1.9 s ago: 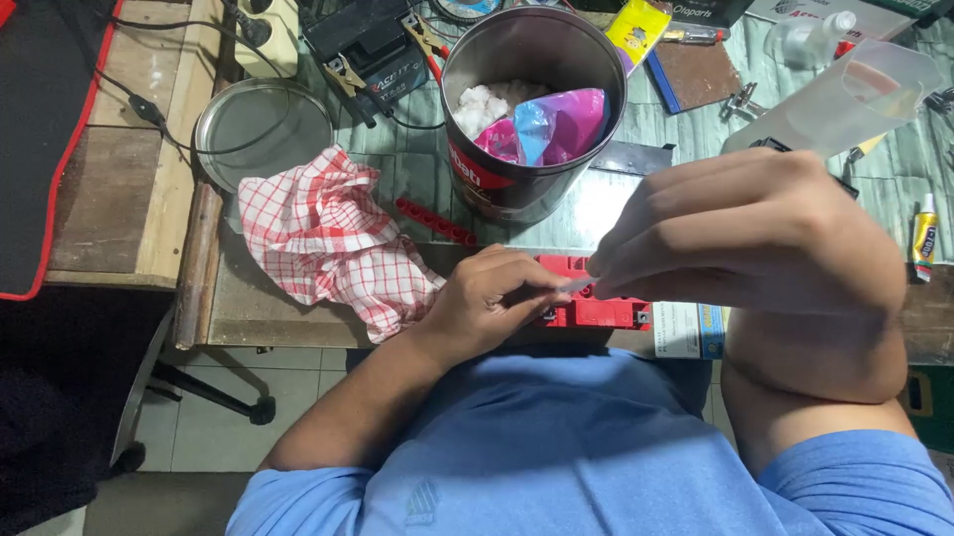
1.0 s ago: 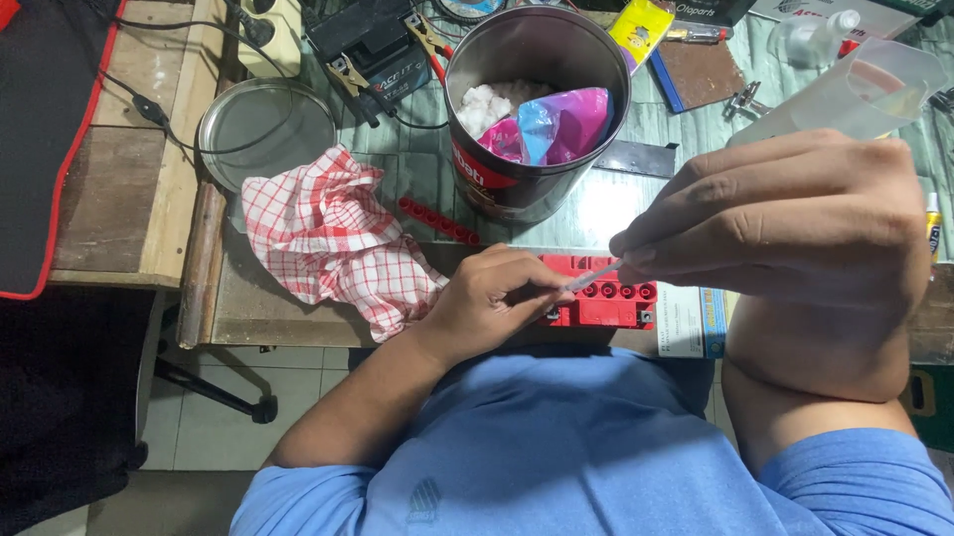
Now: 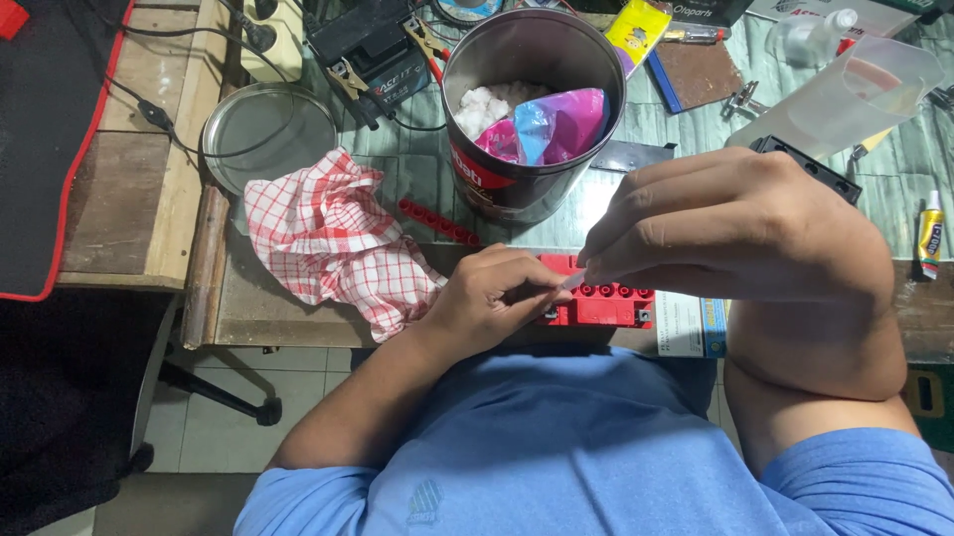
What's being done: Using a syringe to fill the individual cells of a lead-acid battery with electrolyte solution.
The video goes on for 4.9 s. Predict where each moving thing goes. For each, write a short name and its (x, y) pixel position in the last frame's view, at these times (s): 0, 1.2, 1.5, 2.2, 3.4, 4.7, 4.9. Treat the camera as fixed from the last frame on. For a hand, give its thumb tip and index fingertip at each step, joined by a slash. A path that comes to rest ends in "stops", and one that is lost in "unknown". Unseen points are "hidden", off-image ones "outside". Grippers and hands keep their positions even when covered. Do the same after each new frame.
right hand: (611, 288)/(603, 275) (765, 270)/(754, 257) (624, 288)/(598, 272) (631, 291)/(603, 285) (634, 287)/(619, 284) (622, 267)/(630, 276) (628, 279)/(626, 276)

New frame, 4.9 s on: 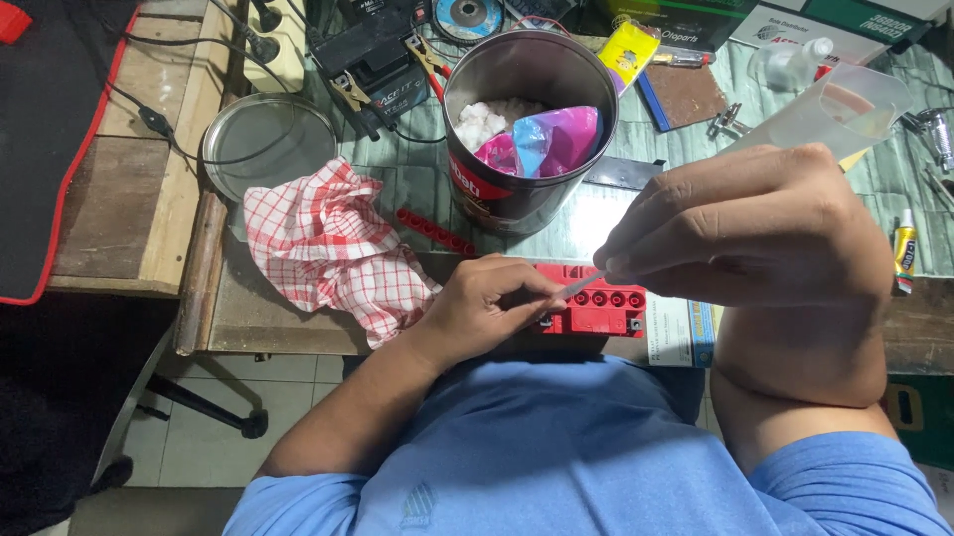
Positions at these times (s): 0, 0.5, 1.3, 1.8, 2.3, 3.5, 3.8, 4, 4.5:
thin clear syringe with needle: (578, 284) (579, 289) (727, 115) (626, 62) (594, 76) (585, 268) (574, 275) (569, 282) (560, 277)
left hand: (560, 313)/(562, 296) (555, 306)/(558, 289) (493, 289)/(516, 255) (516, 297)/(527, 271) (513, 298)/(531, 271) (511, 277)/(529, 259) (523, 262)/(528, 247) (516, 267)/(502, 295) (507, 258)/(523, 254)
right hand: (626, 284)/(623, 281) (605, 289)/(548, 301) (912, 94)/(756, 100) (768, 27)/(640, 43) (647, 55)/(643, 59) (600, 267)/(602, 247) (569, 291)/(568, 263) (577, 296)/(564, 277) (576, 289)/(565, 257)

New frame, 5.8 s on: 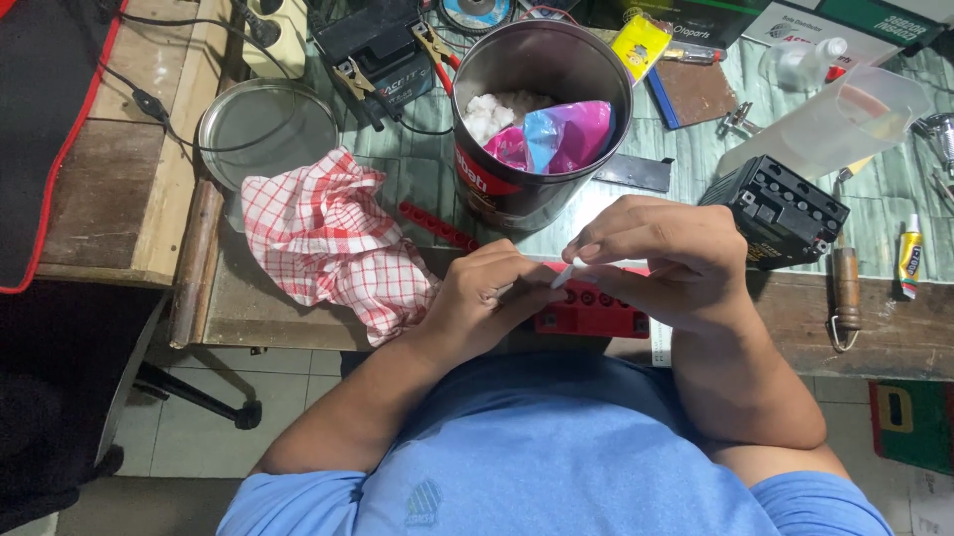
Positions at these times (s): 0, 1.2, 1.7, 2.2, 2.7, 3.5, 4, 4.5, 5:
thin clear syringe with needle: (565, 275) (578, 265) (582, 264) (580, 265) (582, 260) (579, 264) (578, 266) stops
left hand: (560, 291)/(562, 281) (556, 296)/(561, 283) (554, 298)/(559, 282) (556, 297)/(560, 285) (559, 298)/(559, 280) (558, 296)/(557, 278) (556, 293)/(555, 274) (559, 297)/(559, 276) (562, 310)/(561, 277)
right hand: (578, 271)/(578, 264) (606, 243)/(648, 230) (620, 232)/(653, 220) (608, 250)/(633, 222) (580, 290)/(622, 209) (577, 295)/(627, 218) (564, 293)/(623, 234) (561, 291)/(633, 231) (571, 286)/(633, 247)

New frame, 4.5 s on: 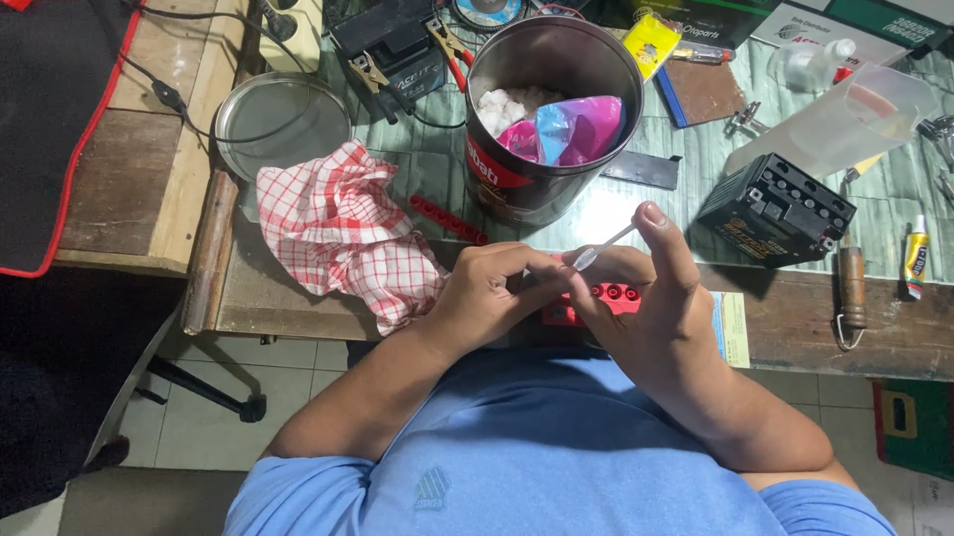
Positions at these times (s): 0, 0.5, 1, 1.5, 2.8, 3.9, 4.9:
thin clear syringe with needle: (587, 258) (590, 261) (631, 250) (790, 63) (658, 238) (606, 268) (583, 277)
left hand: (567, 288)/(568, 267) (570, 301)/(570, 268) (565, 300)/(557, 252) (557, 297)/(536, 283) (529, 284)/(506, 293) (532, 275)/(523, 293) (558, 293)/(564, 287)
right hand: (570, 282)/(644, 220) (580, 277)/(644, 236) (611, 265)/(726, 223) (776, 58)/(924, 49) (679, 224)/(719, 204) (609, 273)/(622, 248) (593, 287)/(589, 269)

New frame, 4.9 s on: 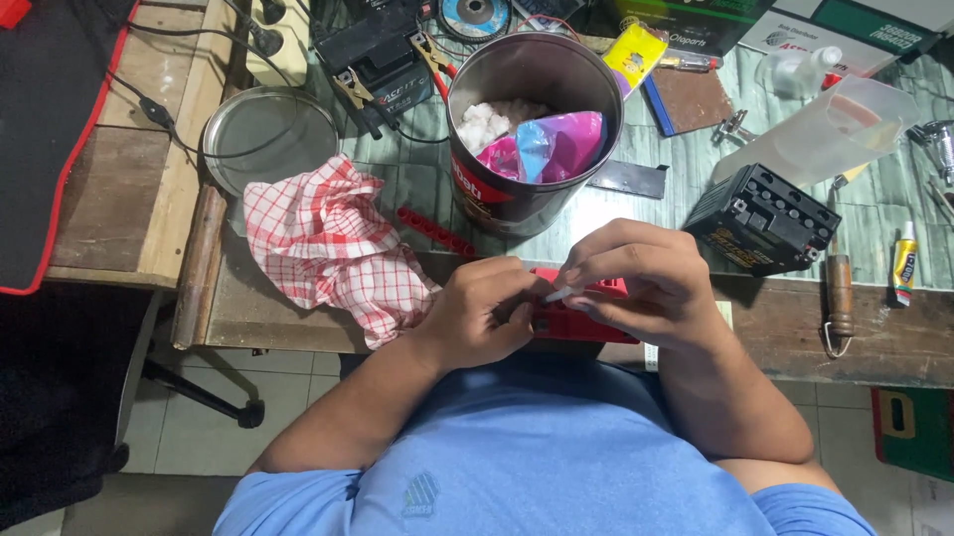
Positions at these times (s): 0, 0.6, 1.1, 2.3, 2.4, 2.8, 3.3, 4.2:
thin clear syringe with needle: (562, 293) (553, 291) (557, 290) (572, 281) stops
left hand: (541, 307)/(547, 300) (537, 307)/(556, 295) (549, 310)/(558, 294) (550, 306)/(555, 298) (547, 307)/(554, 298) (549, 307)/(553, 295) (553, 306)/(552, 300) (556, 307)/(565, 290)
right hand: (573, 303)/(567, 286) (564, 295)/(551, 284) (559, 294)/(549, 277) (586, 271)/(612, 255) (589, 266)/(622, 249) (611, 251)/(649, 242) (587, 290)/(629, 226) (556, 301)/(629, 235)

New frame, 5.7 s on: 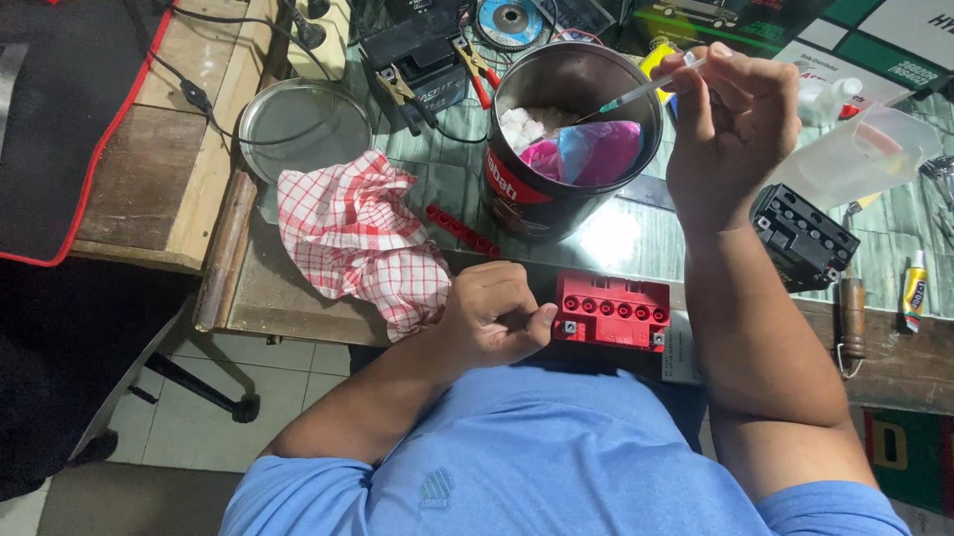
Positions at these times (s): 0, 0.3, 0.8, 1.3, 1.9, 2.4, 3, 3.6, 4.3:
thin clear syringe with needle: (644, 89) (753, 88) (642, 282) (610, 294) (598, 297) (597, 295) (600, 297) (601, 297) (610, 293)
left hand: (556, 308)/(524, 328) (555, 300)/(528, 315) (544, 286)/(549, 296) (548, 282)/(554, 295) (547, 282)/(556, 296) (587, 315)/(589, 283) (584, 311)/(590, 303) stops
right hand: (686, 73)/(714, 62) (811, 81)/(865, 72) (676, 279)/(704, 266) (619, 304)/(636, 283) (604, 316)/(609, 287) (599, 316)/(602, 287) (606, 303)/(600, 285) (623, 299)/(621, 284) (641, 290)/(643, 274)

